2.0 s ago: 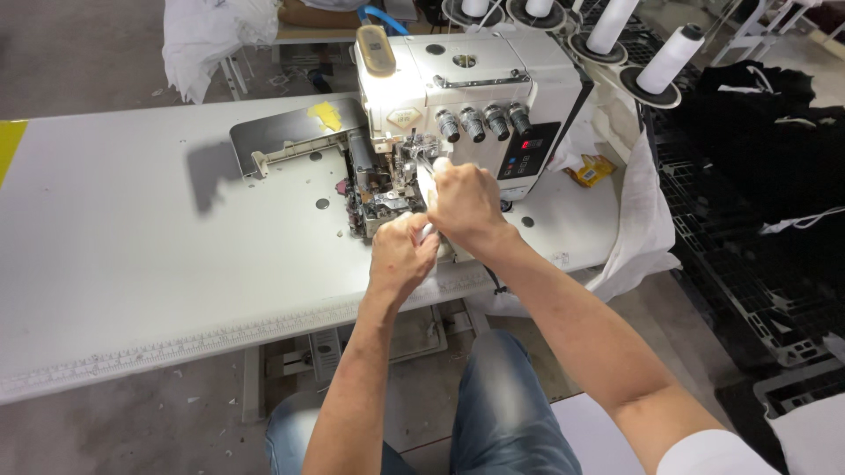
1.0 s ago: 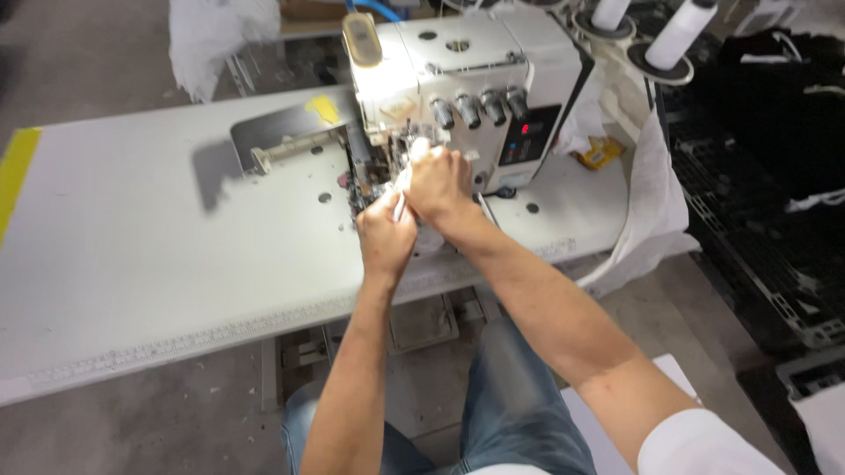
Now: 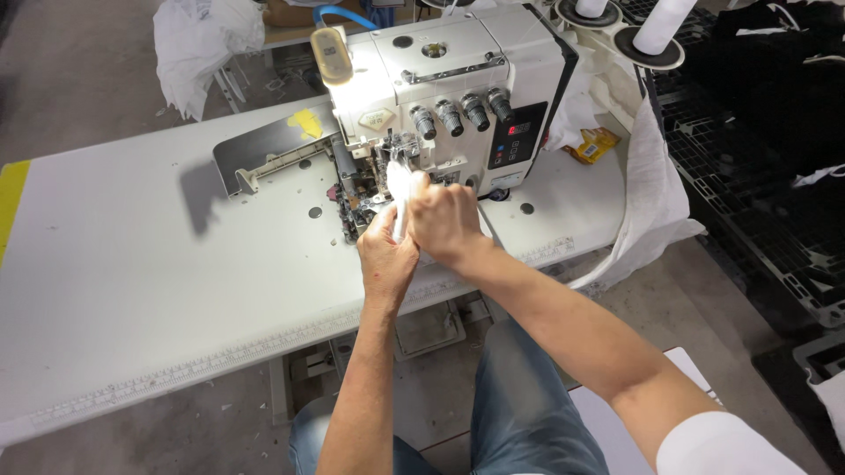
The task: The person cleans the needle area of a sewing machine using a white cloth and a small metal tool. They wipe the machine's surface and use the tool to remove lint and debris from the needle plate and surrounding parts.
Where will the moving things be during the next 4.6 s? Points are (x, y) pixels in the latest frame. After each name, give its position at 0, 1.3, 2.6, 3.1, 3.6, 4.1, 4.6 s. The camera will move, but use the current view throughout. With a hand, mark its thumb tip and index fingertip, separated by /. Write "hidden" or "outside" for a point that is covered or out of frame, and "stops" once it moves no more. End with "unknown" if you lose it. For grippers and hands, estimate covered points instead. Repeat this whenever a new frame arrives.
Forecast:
small white cloth: (400, 191) (298, 276) (304, 259) stops
metal tweezers: hidden (444, 224) (425, 198) (425, 189) (434, 188) (424, 182) (413, 175)
left hand: (417, 221)/(416, 209) (263, 288)/(262, 264) (274, 274)/(274, 260) (272, 274)/(274, 258) (274, 275)/(276, 259) stops
right hand: (413, 210)/(422, 207) (471, 248)/(473, 258) (443, 229)/(436, 203) (449, 222)/(434, 197) (455, 225)/(448, 197) (444, 211)/(444, 224) (431, 200)/(439, 210)

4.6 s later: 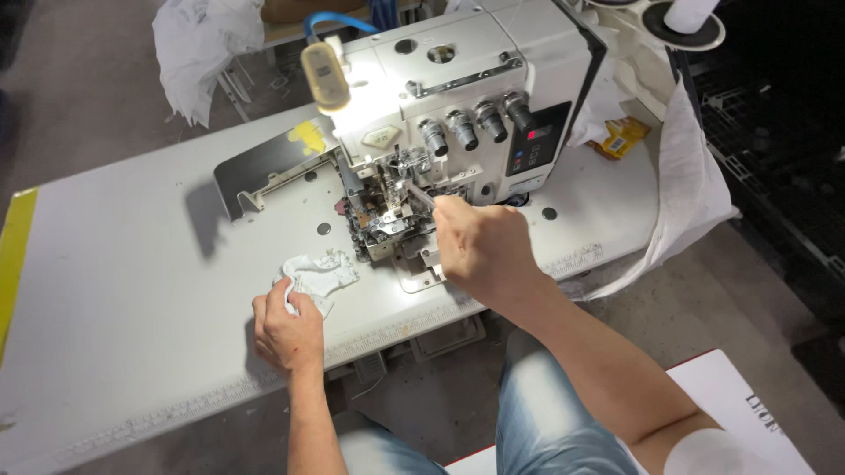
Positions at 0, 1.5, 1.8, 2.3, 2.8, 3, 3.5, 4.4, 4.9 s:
small white cloth: (317, 278) (393, 149) (362, 196) (410, 196) (416, 192) (408, 189) (403, 189) (397, 193) (392, 196)
metal tweezers: (421, 197) (524, 261) (515, 245) (444, 205) (430, 196) (424, 187) (412, 180) (430, 202) (416, 196)
left hand: (290, 298)/(287, 284) (394, 154)/(400, 170) (355, 205)/(356, 197) (401, 189)/(400, 182) (397, 202)/(399, 185) (399, 203)/(398, 183) (395, 203)/(397, 183) (392, 192)/(387, 189) (395, 199)/(390, 183)
right hand: (443, 222)/(452, 232) (557, 290)/(547, 284) (540, 274)/(533, 266) (455, 226)/(455, 227) (450, 228)/(451, 227) (443, 224)/(437, 208) (419, 212)/(429, 203) (445, 231)/(451, 240) (426, 223)/(435, 225)

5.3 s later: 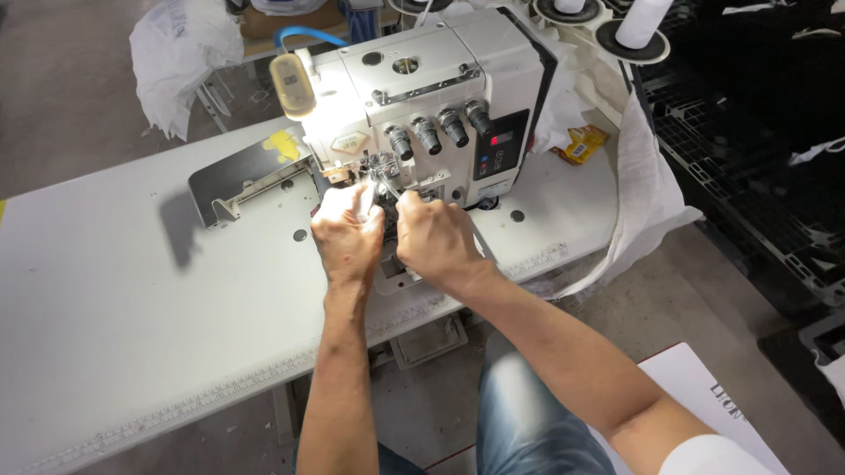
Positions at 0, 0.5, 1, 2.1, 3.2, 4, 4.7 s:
small white cloth: (371, 195) (412, 237) (393, 226) (395, 227) (418, 235) (422, 234) (402, 229)
metal tweezers: (392, 190) (426, 239) (397, 213) hidden (449, 235) (432, 216) (424, 218)
left hand: (371, 209)/(371, 193) (412, 273)/(416, 259) (396, 256)/(402, 245) (408, 257)/(407, 252) (405, 255)/(404, 245) (409, 255)/(406, 245) (403, 262)/(399, 234)
right hand: (406, 215)/(410, 223) (434, 262)/(439, 277) (413, 241)/(414, 250) (398, 235)/(401, 235) (457, 254)/(464, 275) (444, 237)/(441, 259) (416, 238)/(416, 252)

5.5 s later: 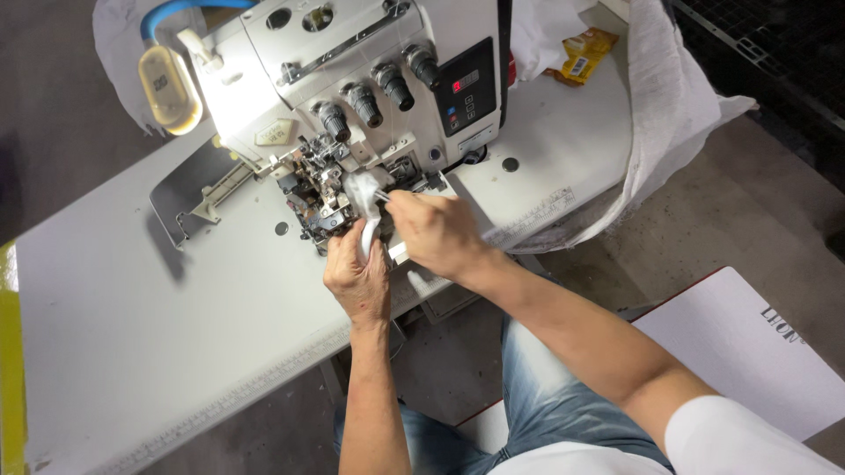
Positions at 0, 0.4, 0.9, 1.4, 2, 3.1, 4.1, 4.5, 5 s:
small white cloth: (366, 201) (370, 202) (364, 199) (362, 223) (370, 222) (367, 229) (363, 224) (361, 221) (363, 229)
metal tweezers: (382, 197) (382, 204) (373, 197) (374, 206) (379, 197) hidden (361, 197) stops
left hand: (372, 239)/(364, 224) (370, 237)/(364, 230) (369, 240)/(370, 232) (370, 244)/(370, 235) (368, 247)/(369, 235) (369, 242)/(365, 226) (366, 240)/(366, 223) (367, 237)/(365, 223) (369, 250)/(373, 245)
right hand: (395, 214)/(398, 221) (395, 214)/(397, 222) (383, 213)/(386, 219) (396, 215)/(397, 216) (406, 205)/(411, 211) (381, 210)/(377, 214) (374, 196)/(375, 207) (373, 201)/(375, 210) (399, 216)/(387, 215)

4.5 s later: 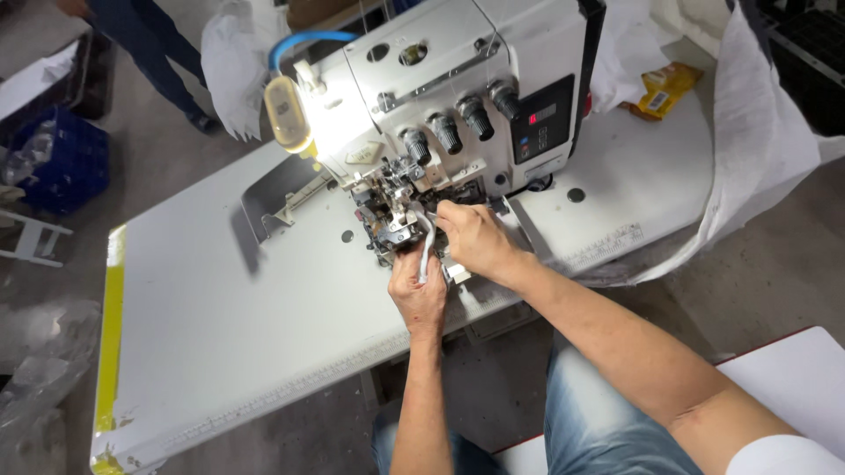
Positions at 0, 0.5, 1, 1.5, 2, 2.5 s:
small white cloth: (426, 235) (427, 243) (462, 259) (409, 269) stops
metal tweezers: (429, 214) (432, 215) (499, 242) hidden hidden hidden
left hand: (430, 251)/(431, 237) (430, 263)/(435, 259) (458, 317)/(460, 311) (392, 301)/(387, 304) stops
right hand: (439, 218)/(439, 227) (461, 234)/(450, 232) (520, 248)/(519, 260) (482, 244)/(468, 249) (457, 230)/(445, 235) (477, 233)/(464, 238)

